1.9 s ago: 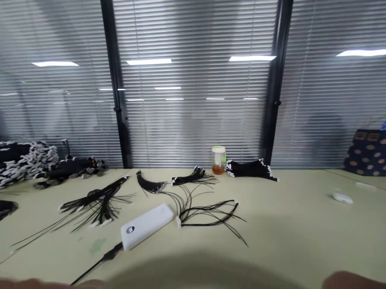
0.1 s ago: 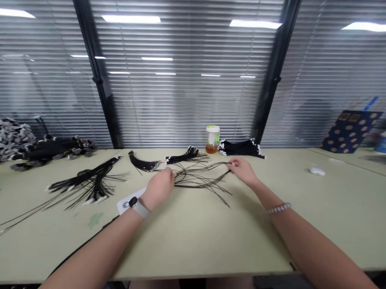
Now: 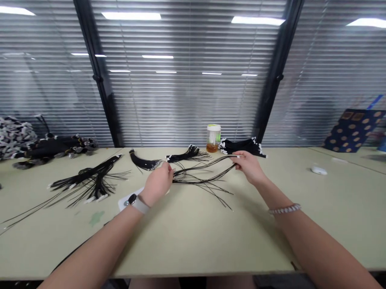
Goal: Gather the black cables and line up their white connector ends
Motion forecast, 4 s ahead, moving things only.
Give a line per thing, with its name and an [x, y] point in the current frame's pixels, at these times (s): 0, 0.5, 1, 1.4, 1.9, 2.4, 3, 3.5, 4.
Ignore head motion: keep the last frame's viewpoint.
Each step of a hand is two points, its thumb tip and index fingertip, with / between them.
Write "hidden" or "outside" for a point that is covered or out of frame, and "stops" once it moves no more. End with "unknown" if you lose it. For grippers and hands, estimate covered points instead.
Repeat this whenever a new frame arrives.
black cable bundle with white connectors: [200, 174] [197, 180] [190, 188] [195, 206] [206, 230] [201, 218] [200, 201] [201, 205] [205, 211]
left hand: [172, 170]/[171, 172] [173, 170]/[170, 161] [164, 168]/[163, 175] [184, 171]/[181, 183] [204, 182]/[196, 198] [201, 175]/[197, 190] [180, 165]/[184, 179] [182, 168]/[186, 180] [186, 172]/[189, 185]
right hand: [230, 158]/[234, 156] [239, 159]/[226, 151] [214, 168]/[210, 171] [217, 182]/[209, 171] [205, 191]/[198, 178] [216, 169]/[211, 164] [210, 187]/[216, 192] [207, 192]/[214, 201] [201, 200]/[211, 206]

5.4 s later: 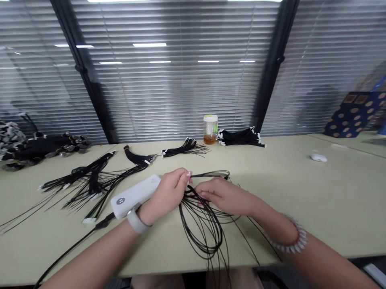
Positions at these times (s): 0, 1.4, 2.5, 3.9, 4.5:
black cable bundle with white connectors: [202, 215] [205, 208] [203, 202] stops
left hand: [189, 173]/[190, 185] [179, 168]/[184, 180] [181, 169]/[186, 181] [179, 164]/[185, 178] [185, 168]/[188, 183]
right hand: [202, 196]/[207, 206] [199, 193]/[204, 193] [199, 195]/[205, 200] [219, 163]/[215, 157] [241, 147]/[239, 138]

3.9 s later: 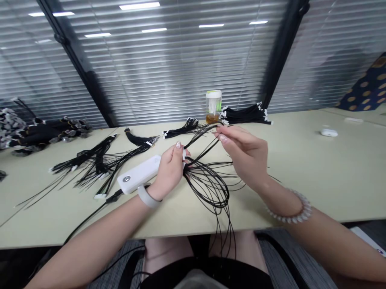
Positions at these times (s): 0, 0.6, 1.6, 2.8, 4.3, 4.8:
black cable bundle with white connectors: [206, 181] [208, 179] [209, 185] [209, 191] [213, 190] [212, 176]
left hand: [181, 141]/[188, 156] [187, 145]/[191, 161] [188, 146]/[192, 163] [200, 161]/[196, 176] [200, 162]/[198, 177] [184, 154]/[189, 168]
right hand: [223, 138]/[218, 132] [248, 119]/[247, 108] [206, 154]/[206, 157] [213, 177]/[214, 175] [215, 167]/[209, 165] [220, 157]/[228, 164]

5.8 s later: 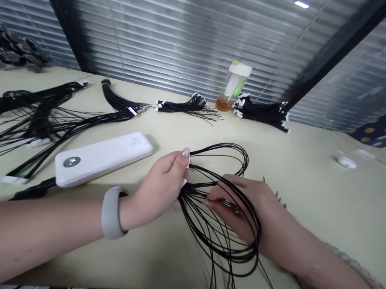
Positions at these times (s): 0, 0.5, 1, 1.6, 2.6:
black cable bundle with white connectors: [217, 205] [216, 207] [216, 207] [219, 209] [217, 213]
left hand: [191, 150]/[190, 173] [191, 151]/[190, 174] [193, 152]/[189, 177] [196, 153]/[190, 179] [195, 158]/[195, 176]
right hand: [215, 199]/[217, 212] [213, 198]/[215, 209] [214, 203]/[216, 212] [242, 200]/[244, 213] unknown

